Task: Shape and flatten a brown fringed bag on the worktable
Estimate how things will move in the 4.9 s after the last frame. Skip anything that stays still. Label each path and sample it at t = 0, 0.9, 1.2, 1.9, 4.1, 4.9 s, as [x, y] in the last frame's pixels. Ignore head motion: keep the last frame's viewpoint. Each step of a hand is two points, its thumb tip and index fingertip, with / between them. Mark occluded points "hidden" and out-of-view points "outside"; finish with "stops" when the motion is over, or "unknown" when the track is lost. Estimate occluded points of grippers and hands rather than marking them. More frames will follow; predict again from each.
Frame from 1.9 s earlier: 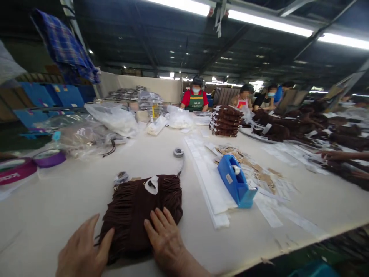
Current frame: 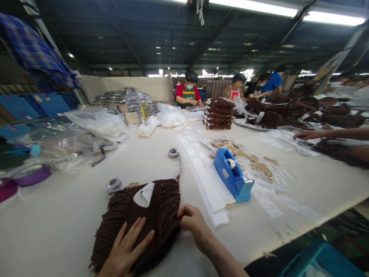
left hand: [132, 251]/[152, 235] [154, 220]/[157, 224] [178, 181]/[176, 177] [170, 179]/[169, 180] [146, 231]/[146, 211] unknown
right hand: [180, 223]/[180, 219] [174, 219]/[167, 212] [174, 221]/[169, 216] [175, 229]/[178, 227] [158, 208]/[157, 194] unknown

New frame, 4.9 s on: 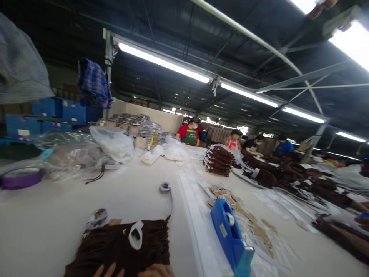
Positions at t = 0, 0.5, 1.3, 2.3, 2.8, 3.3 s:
brown fringed bag: [118, 276] [120, 274] outside outside outside outside

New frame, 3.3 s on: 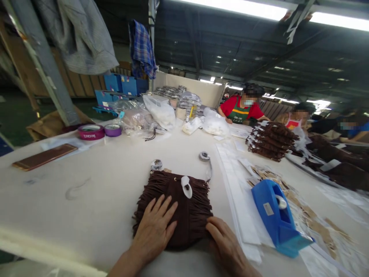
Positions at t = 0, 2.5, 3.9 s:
brown fringed bag: [174, 209] [176, 191] [173, 191]
left hand: [174, 222]/[179, 203] [194, 180]/[187, 183] [193, 179]/[187, 184]
right hand: [216, 238]/[203, 230] [235, 206]/[228, 197] [246, 198]/[242, 198]

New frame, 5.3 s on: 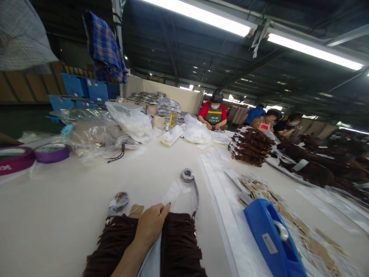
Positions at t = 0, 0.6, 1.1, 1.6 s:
left hand: [169, 204]/[164, 219] [169, 208]/[167, 217] [162, 210]/[164, 209] [165, 209]/[168, 216]

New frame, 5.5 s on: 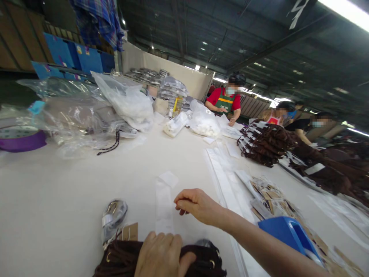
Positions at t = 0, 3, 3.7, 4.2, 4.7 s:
brown fringed bag: [159, 263] [177, 272] outside [178, 275] [181, 245]
white tissue paper strip: [165, 208] [165, 208] [165, 208] [165, 208] [192, 196]
left hand: [187, 246]/[176, 253] [203, 219]/[193, 222] [207, 226]/[198, 230] [206, 224]/[195, 226] [205, 222]/[198, 227]

